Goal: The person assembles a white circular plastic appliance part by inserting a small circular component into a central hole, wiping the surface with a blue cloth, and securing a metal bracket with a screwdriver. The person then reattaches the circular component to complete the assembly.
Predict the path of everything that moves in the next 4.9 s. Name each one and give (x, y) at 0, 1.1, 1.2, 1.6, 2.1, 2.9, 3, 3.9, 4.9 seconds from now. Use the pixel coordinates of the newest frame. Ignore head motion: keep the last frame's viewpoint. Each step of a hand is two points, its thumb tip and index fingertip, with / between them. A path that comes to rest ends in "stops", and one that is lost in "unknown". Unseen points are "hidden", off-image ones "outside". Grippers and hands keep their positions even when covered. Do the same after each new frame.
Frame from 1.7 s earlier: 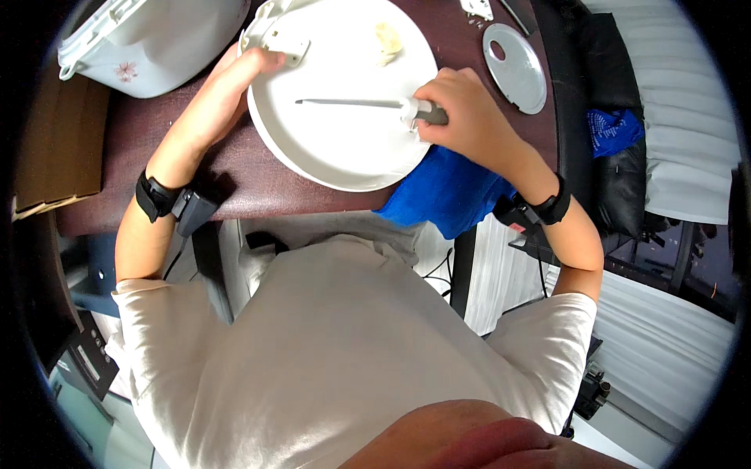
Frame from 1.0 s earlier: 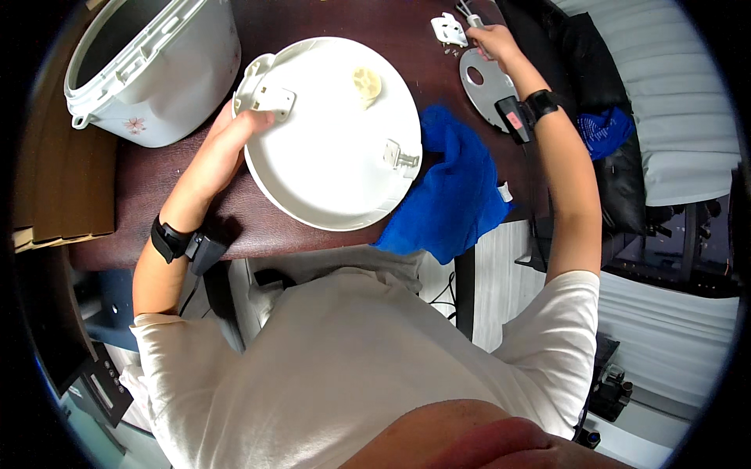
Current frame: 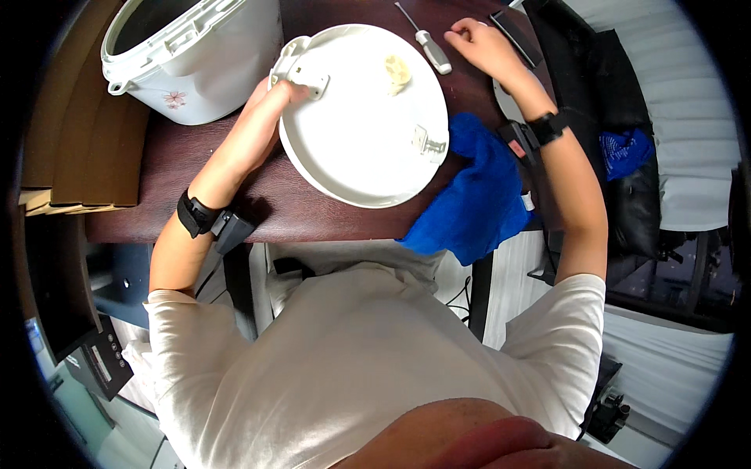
white round cooker lid: (363, 115) (441, 158) (444, 163) (425, 163) (399, 150) (376, 160) stops
blue cloth: (472, 196) (490, 230) (494, 236) (480, 235) (468, 227) (455, 232) (458, 234) (461, 220) (452, 202)
white curved plastic handle: hidden hidden hidden (501, 164) (459, 146) (370, 104) (369, 101) (357, 102) (342, 97)
left hand: (302, 84)/(321, 74) (516, 178)/(468, 75) (508, 177)/(477, 86) (474, 159)/(447, 135) (502, 35)/(463, 53) outside/(353, 10) outside/(350, 9) outside/(325, 20) outside/(300, 34)
right hand: (445, 37)/(456, 34) (534, 117)/(492, 100) (532, 129)/(492, 107) (481, 161)/(460, 134) (471, 134)/(445, 135) (460, 129)/(472, 131) (463, 123)/(475, 124) (459, 123)/(468, 119) (432, 153)/(428, 124)

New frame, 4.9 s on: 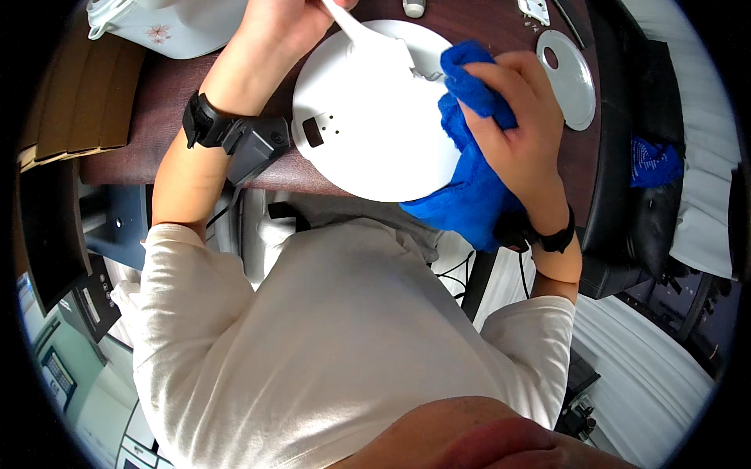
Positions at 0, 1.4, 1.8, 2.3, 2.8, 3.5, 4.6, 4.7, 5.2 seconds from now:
white round cooker lid: (378, 111) (378, 111) (378, 111) (387, 108) (389, 61) (346, 54) (371, 102) (376, 106) (383, 113)
blue cloth: (472, 170) (482, 188) (487, 189) (485, 187) (487, 181) (481, 197) stops
white curved plastic handle: (352, 26) outside outside (279, 42) stops
white gasket ring: hidden (492, 80) (492, 78) (504, 68) (512, 66) (480, 83) (424, 114) (423, 115) (427, 125)
left hand: outside (382, 10)/outside (371, 13)/outside (351, 185)/(413, 132) (323, 115)/(334, 44) (263, 38)/(271, 23) (300, 120)/(278, 68) (299, 121)/(277, 68) (390, 178)/(423, 142)
right hand: (457, 108)/(458, 72) (494, 91)/(496, 82) (511, 84)/(511, 79) (516, 75)/(514, 67) (526, 76)/(522, 72) (502, 86)/(492, 84) (441, 107)/(449, 106) (442, 109)/(449, 107) (462, 108)/(467, 99)

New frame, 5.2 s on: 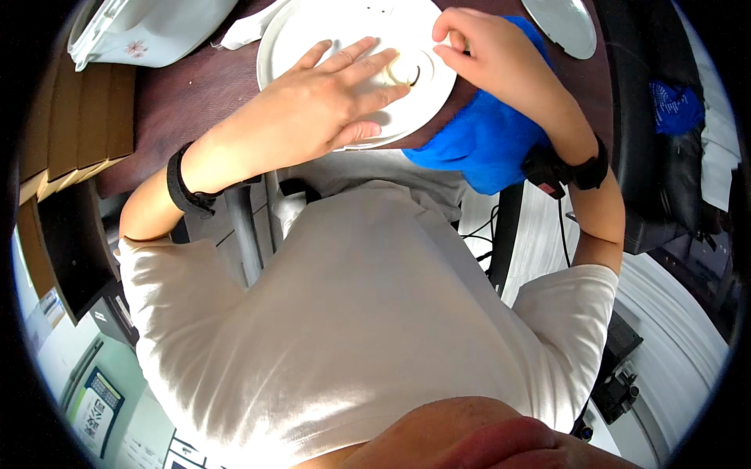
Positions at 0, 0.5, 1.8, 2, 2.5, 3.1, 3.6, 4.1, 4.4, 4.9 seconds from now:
white round cooker lid: (357, 66) (361, 64) (339, 78) (339, 78) (339, 78) (337, 81) (338, 82) (323, 82) stops
cream round steam valve cap: hidden (470, 32) (424, 42) (421, 21) (444, 24) (411, 69) stops
left hand: (377, 128)/(405, 87) (381, 131)/(413, 90) (411, 72)/(424, 22) (408, 51)/(424, 32) (355, 66)/(393, 42) (339, 86)/(374, 72) (339, 86)/(371, 69) (330, 89)/(363, 69) stops
right hand: (444, 50)/(446, 40) (466, 45)/(469, 13) (414, 100)/(403, 17) (416, 87)/(405, 3) (452, 51)/outside (431, 71)/(397, 64) (427, 85)/(394, 74) (437, 90)/(397, 76) (432, 80)/(393, 66) (434, 79)/(395, 70)

